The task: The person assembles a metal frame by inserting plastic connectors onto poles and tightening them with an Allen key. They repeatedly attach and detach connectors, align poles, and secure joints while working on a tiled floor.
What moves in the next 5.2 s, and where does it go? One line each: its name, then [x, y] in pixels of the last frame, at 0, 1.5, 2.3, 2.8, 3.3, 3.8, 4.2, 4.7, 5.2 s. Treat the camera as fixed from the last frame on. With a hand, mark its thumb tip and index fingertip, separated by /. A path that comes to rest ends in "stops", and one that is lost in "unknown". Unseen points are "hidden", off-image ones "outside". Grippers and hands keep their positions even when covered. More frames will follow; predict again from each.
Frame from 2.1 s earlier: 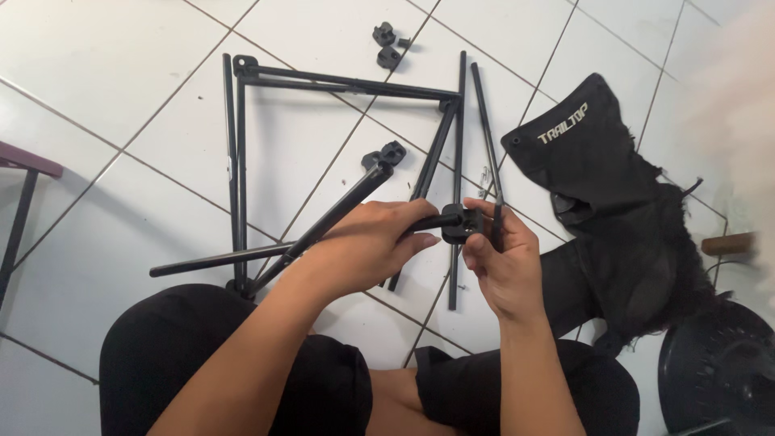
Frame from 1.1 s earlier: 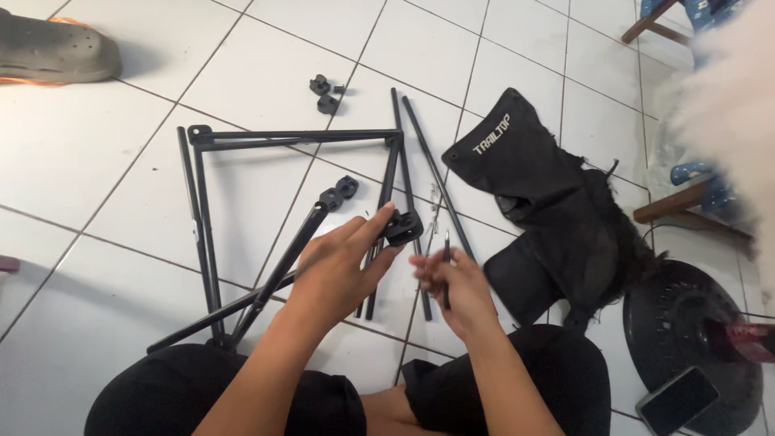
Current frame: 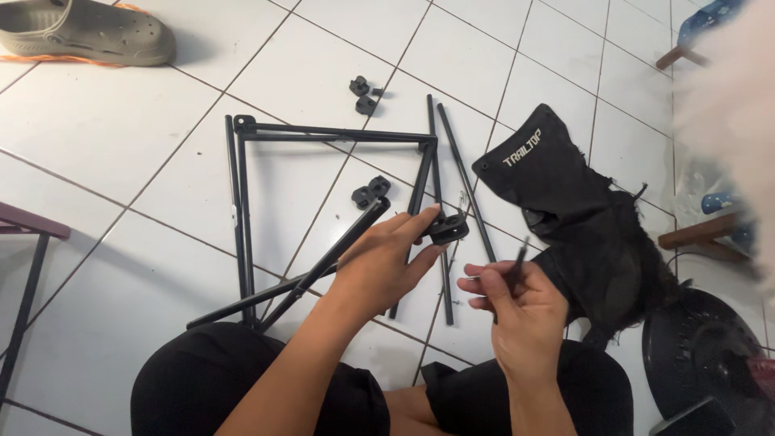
black folding metal pole frame: [329, 224] [337, 212] [389, 194] [419, 195] [415, 192] [423, 187] [416, 187] [408, 194] [404, 198]
black-handled screwdriver: [513, 272] [486, 266] [505, 269] [501, 272] [496, 280] [494, 280] [498, 285] [502, 285] [510, 324]
black plastic corner connector: [448, 228] [457, 237] [473, 281] [465, 280] [464, 283] [469, 279] [470, 285] [469, 284] [475, 272]
small silver screw: hidden [449, 256] [462, 304] [459, 303] [459, 313] [479, 292] [475, 294] [470, 297] [466, 298]
left hand: [441, 247]/[436, 208] [439, 274]/[438, 219] [461, 298]/[444, 272] [459, 306]/[436, 268] [465, 300]/[438, 267] [469, 298]/[459, 257] [471, 294]/[461, 254] [475, 310]/[453, 262] [474, 313]/[449, 268]
right hand: [488, 271]/[485, 269] [437, 267]/[473, 236] [472, 301]/[480, 261] [473, 298]/[475, 256] [469, 304]/[469, 261] [475, 313]/[467, 267] [476, 315]/[469, 273] [476, 306]/[469, 268] [480, 320]/[476, 305]

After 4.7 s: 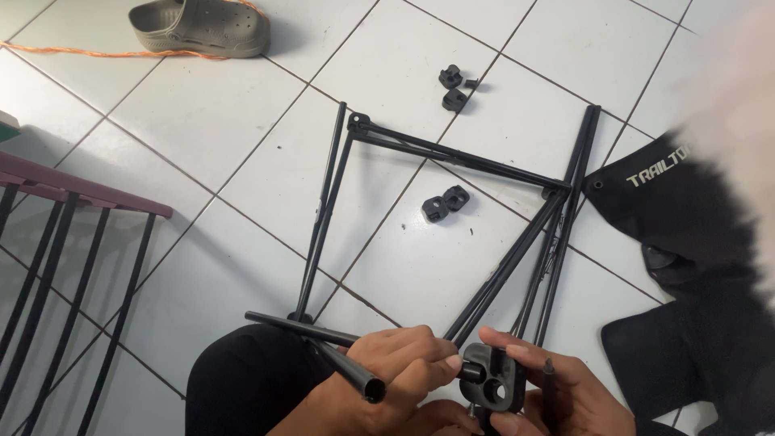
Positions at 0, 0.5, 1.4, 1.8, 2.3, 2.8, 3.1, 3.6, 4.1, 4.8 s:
black folding metal pole frame: [424, 254] [418, 260] [414, 257] [430, 257] [433, 260] [430, 259] [434, 259] [443, 256] [444, 258] [424, 262]
black-handled screwdriver: [549, 381] [579, 406] [588, 420] [570, 414] [567, 411] [564, 405] [561, 408] [566, 407] [565, 422] outside
black plastic corner connector: [490, 378] [489, 377] [493, 387] [483, 383] [482, 383] [483, 381] [482, 384] [487, 379] [487, 386] [499, 404]
left hand: [479, 425]/[457, 360] [477, 429]/[449, 367] [476, 425]/[449, 371] [473, 419]/[450, 363] [471, 419]/[454, 366] [474, 414]/[448, 366] [471, 415]/[453, 365] [472, 405]/[461, 361] [474, 405]/[464, 360] [481, 421]/[478, 363]
right hand: [503, 400]/[508, 345] [536, 390]/[539, 365] [505, 412]/[509, 359] [488, 412]/[495, 362] [487, 407]/[492, 358] [487, 402]/[492, 353] [487, 407]/[494, 359] [488, 403]/[496, 355] [495, 415]/[501, 363] [512, 429]/[514, 383]

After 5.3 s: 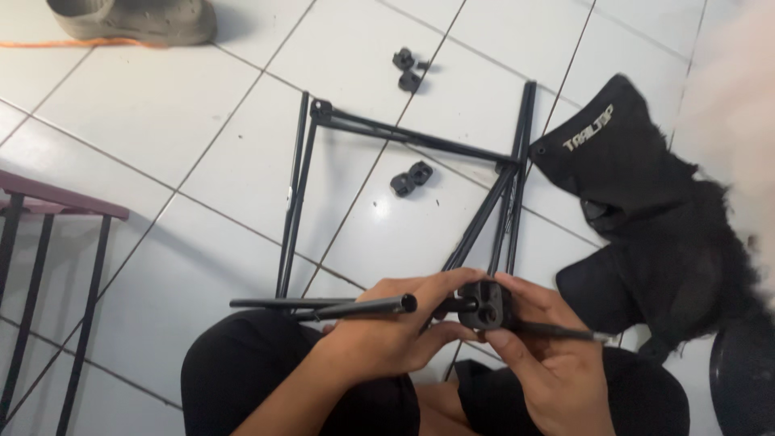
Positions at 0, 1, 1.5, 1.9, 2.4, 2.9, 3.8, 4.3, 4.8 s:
black folding metal pole frame: [390, 224] [367, 240] [384, 242] [391, 232] [386, 232] [379, 233] [370, 236] [370, 238] [367, 242]
black-handled screwdriver: [551, 331] [459, 356] [507, 314] [516, 273] [513, 270] [508, 267] [500, 260] stops
black plastic corner connector: [483, 305] [466, 278] [493, 235] [507, 216] [505, 219] [499, 219] [497, 223] [494, 217] [484, 209]
left hand: [472, 339]/[479, 274] [449, 302]/[462, 247] [485, 256]/[486, 211] [498, 238]/[496, 193] [495, 243]/[491, 198] [483, 240]/[484, 198] [483, 241]/[482, 201] [479, 231]/[475, 196] [470, 221]/[468, 193]
right hand: [496, 332]/[501, 285] [442, 392]/[442, 345] [490, 324]/[505, 308] [520, 285]/[516, 299] [511, 269]/[509, 283] [514, 261]/[502, 278] [496, 271]/[506, 274] [501, 272]/[510, 262] [497, 248]/[486, 252]

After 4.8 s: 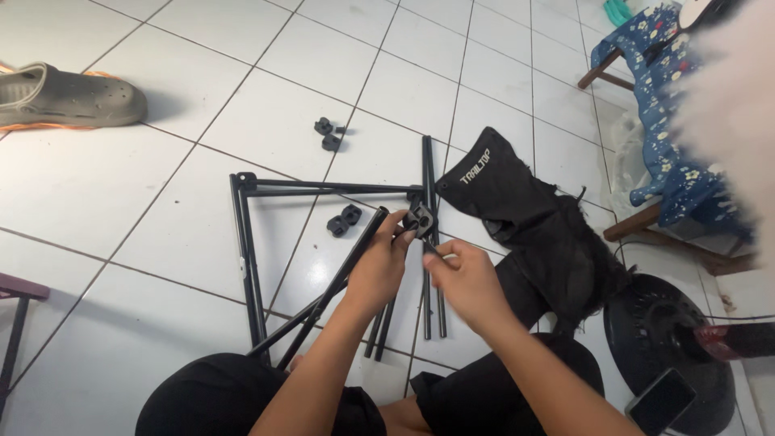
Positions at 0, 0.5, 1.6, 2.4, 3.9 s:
black folding metal pole frame: [327, 266] [321, 256] [331, 253] [332, 252] [340, 258]
black-handled screwdriver: [438, 256] [432, 248] [435, 256] [436, 259] [419, 318]
black plastic corner connector: [419, 220] [418, 216] [423, 222] [424, 223] [403, 306]
left hand: [410, 231]/[404, 211] [407, 231]/[400, 212] [411, 235]/[407, 213] [414, 233]/[410, 211] [387, 319]/[382, 306]
right hand: [435, 248]/[428, 254] [431, 240]/[419, 256] [429, 240]/[421, 262] [434, 245]/[435, 263] [409, 294]/[400, 309]

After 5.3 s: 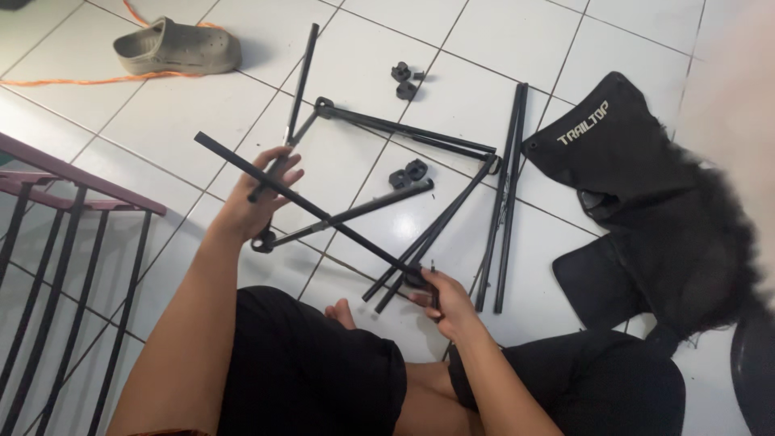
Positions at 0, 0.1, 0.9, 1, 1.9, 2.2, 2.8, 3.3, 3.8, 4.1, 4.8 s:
black folding metal pole frame: [357, 194] [365, 195] [363, 197] [364, 198] [349, 196] [355, 197] [334, 195] [340, 198] [359, 186] [372, 189] [363, 191]
black-handled screwdriver: [434, 288] [436, 288] [447, 261] [449, 262] [482, 243] [474, 245] [447, 248] [426, 245] [419, 249] [428, 252] [419, 247]
black plastic corner connector: [417, 279] [419, 278] [408, 284] [402, 288] [348, 278] [338, 277] [338, 281] [349, 279] [376, 276] [352, 286] [347, 281]
left hand: [291, 180]/[292, 151] [299, 171]/[301, 161] [242, 167]/[274, 161] [235, 165]/[273, 162] [207, 160]/[225, 163] [235, 149]/[240, 150] [238, 146]/[244, 167] [212, 182]/[252, 221] [289, 231]/[278, 180] [310, 179]/[284, 175] [280, 203]/[303, 218]
right hand: [426, 274]/[418, 279] [423, 267]/[421, 274] [428, 265]/[434, 246] [432, 264]/[438, 242] [468, 257]/[467, 243] [452, 249]/[454, 242] [429, 257]/[431, 236] [404, 249]/[407, 237] [406, 237]/[407, 232] [419, 233]/[418, 227] [415, 231]/[410, 221]

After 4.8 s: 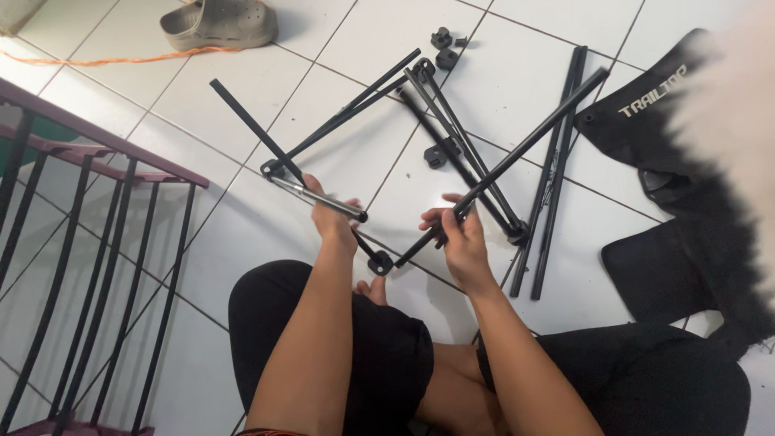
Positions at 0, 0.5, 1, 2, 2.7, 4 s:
black folding metal pole frame: [394, 170] [405, 167] [415, 157] [392, 135] [378, 113] [376, 127]
black-handled screwdriver: [451, 228] [494, 211] [486, 200] [469, 178] [558, 211] [568, 193]
black plastic corner connector: [380, 262] [395, 259] [400, 271] [386, 259] [386, 245] [391, 239]
left hand: [312, 183]/[337, 198] [334, 193]/[325, 181] [345, 192]/[343, 177] [392, 226]/[401, 212] [390, 216]/[398, 197] [396, 208]/[403, 192]
right hand: [446, 211]/[442, 200] [505, 177]/[483, 206] [516, 165]/[480, 197] [447, 169]/[451, 197] [552, 213]/[557, 202] [561, 193]/[568, 186]

